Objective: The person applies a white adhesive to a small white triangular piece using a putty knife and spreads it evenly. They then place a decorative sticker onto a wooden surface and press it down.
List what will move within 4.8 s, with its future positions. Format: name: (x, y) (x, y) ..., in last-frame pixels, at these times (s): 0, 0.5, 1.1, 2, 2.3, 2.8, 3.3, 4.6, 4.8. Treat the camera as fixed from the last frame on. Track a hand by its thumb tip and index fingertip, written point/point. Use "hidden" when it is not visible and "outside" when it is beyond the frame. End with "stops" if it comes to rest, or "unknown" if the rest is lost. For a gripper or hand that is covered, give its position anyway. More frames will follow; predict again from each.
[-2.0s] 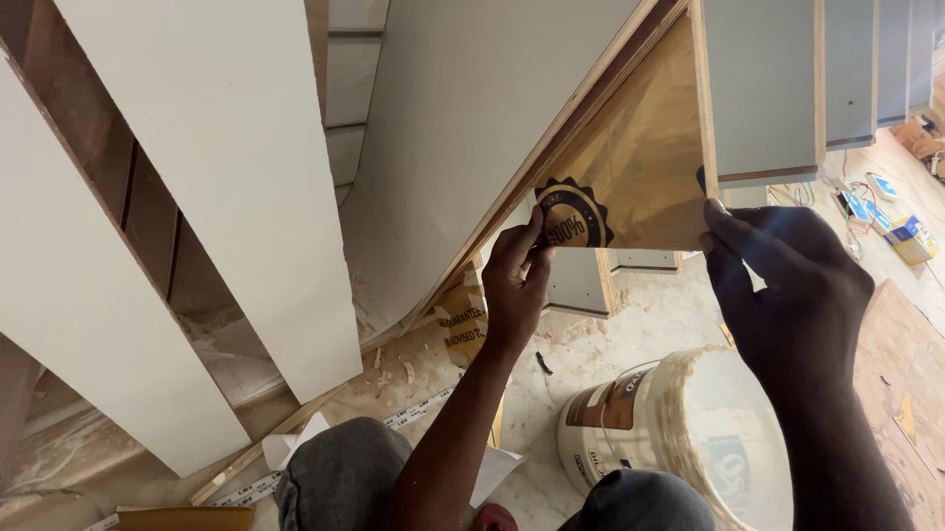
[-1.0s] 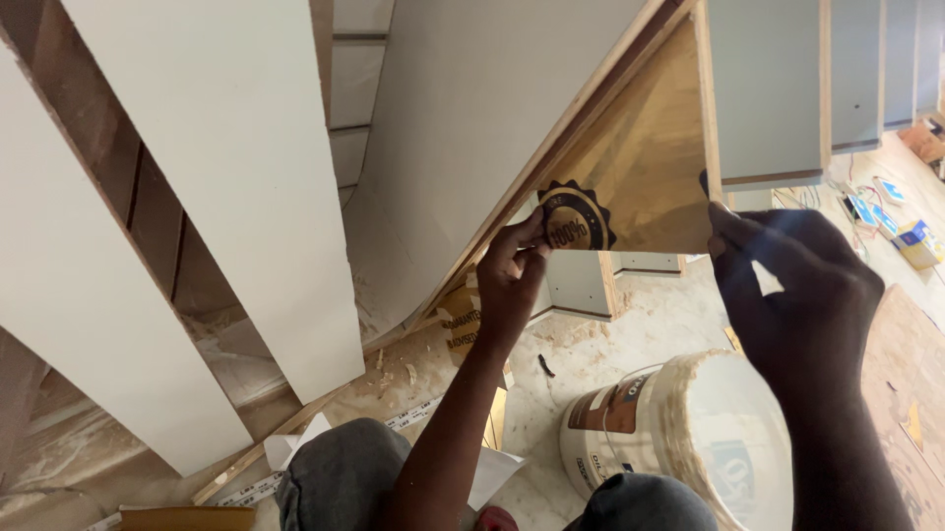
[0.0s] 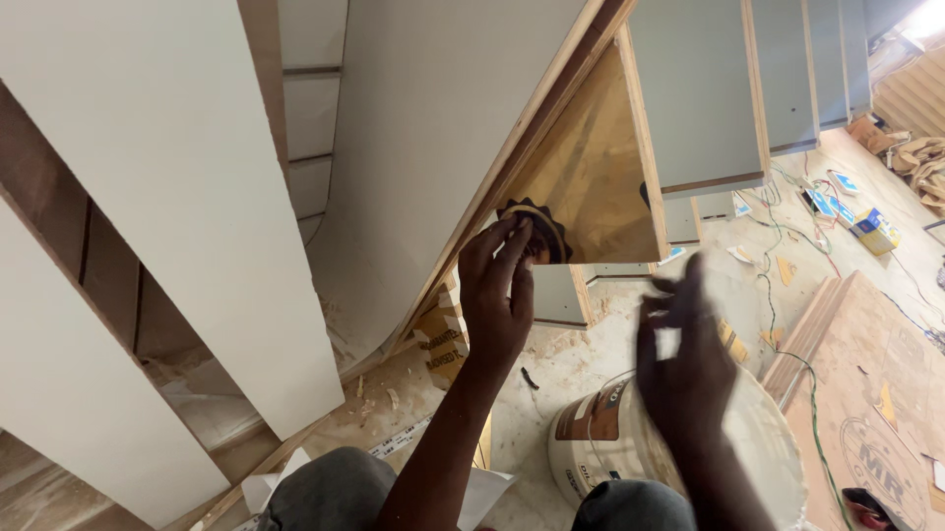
gold triangular laminate piece: (594, 192) (613, 192) (610, 197) (615, 188) (613, 204) (628, 228) stops
left hand: (523, 261)/(525, 224) (520, 251)/(528, 225) (520, 252)/(528, 226) (523, 259)/(532, 228) (540, 271)/(545, 229) (525, 268)/(525, 227) (476, 249)/(468, 219) (443, 350)/(446, 335) (455, 348)/(457, 333)
right hand: (641, 305)/(697, 253) (578, 301)/(636, 254) (538, 313)/(573, 260) (608, 325)/(607, 305) (707, 165)/(693, 151) (686, 136)/(677, 126) (672, 286)/(667, 250) (721, 475)/(740, 437) (717, 472)/(731, 434)

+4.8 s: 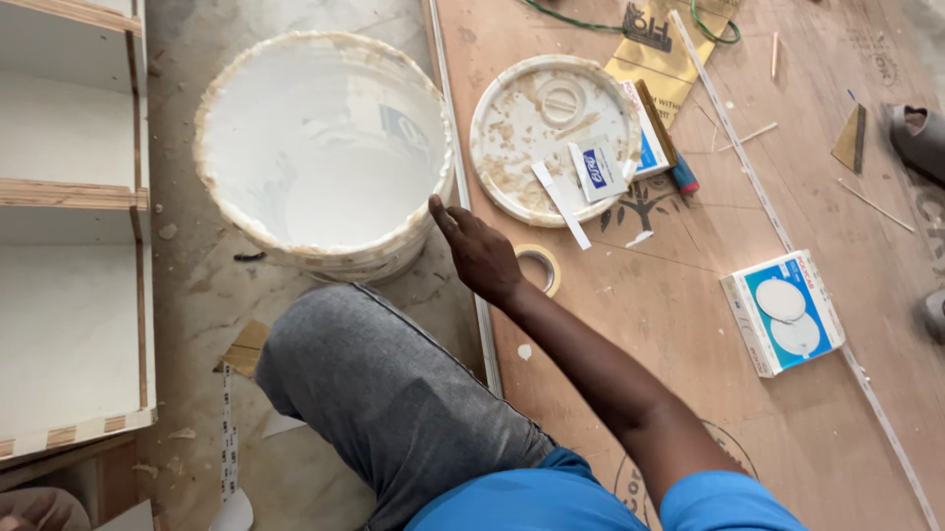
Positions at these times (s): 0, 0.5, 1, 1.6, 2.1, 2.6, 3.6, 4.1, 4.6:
roll of masking tape: (534, 270) (536, 258) (334, 365) (168, 480) (147, 522) (212, 445) (251, 433) (275, 423) (148, 448)
left hand: (38, 466)/(24, 447) (65, 460)/(66, 439) (256, 446)/(252, 421) (97, 512)/(105, 483) (132, 499)/(136, 491) outside outside outside outside
right hand: (460, 235)/(434, 199) (540, 292)/(549, 276) (399, 369)/(394, 325) (258, 438)/(226, 409) (244, 460)/(209, 420) (275, 410)/(242, 367) (299, 407)/(273, 363) (312, 401)/(287, 358) (206, 417)/(198, 372)

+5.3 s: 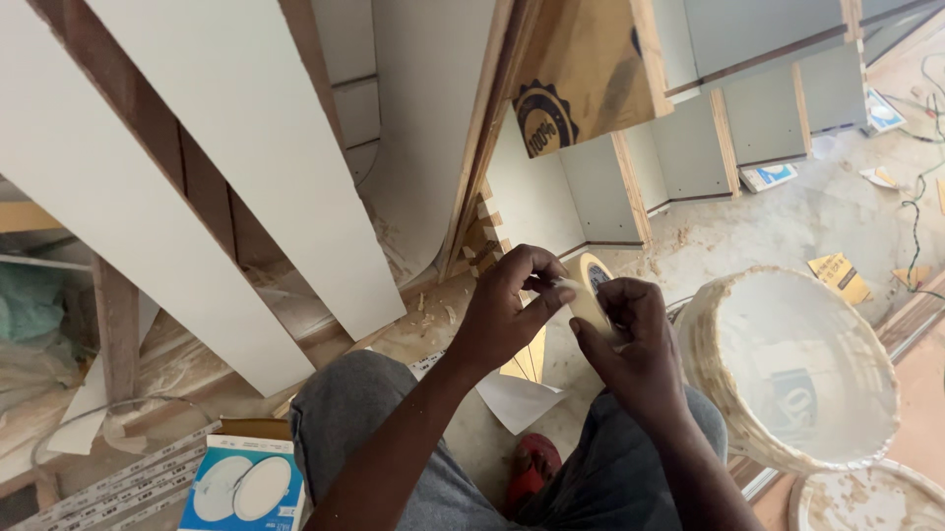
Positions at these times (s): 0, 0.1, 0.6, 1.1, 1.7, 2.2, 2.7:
roll of masking tape: (591, 292) (593, 293) (650, 246) (673, 188) (670, 184) (670, 181) (672, 173)
left hand: (567, 288)/(553, 278) (571, 286)/(556, 277) (596, 208)/(582, 204) (622, 121)/(609, 112) (625, 117)/(611, 112) (624, 116)/(606, 108) (618, 105)/(596, 99)
right hand: (576, 326)/(609, 289) (576, 324)/(611, 285) (621, 242)/(632, 216) (649, 163)/(655, 161) (648, 159)/(656, 158) (645, 158)/(656, 157) (648, 154)/(656, 148)

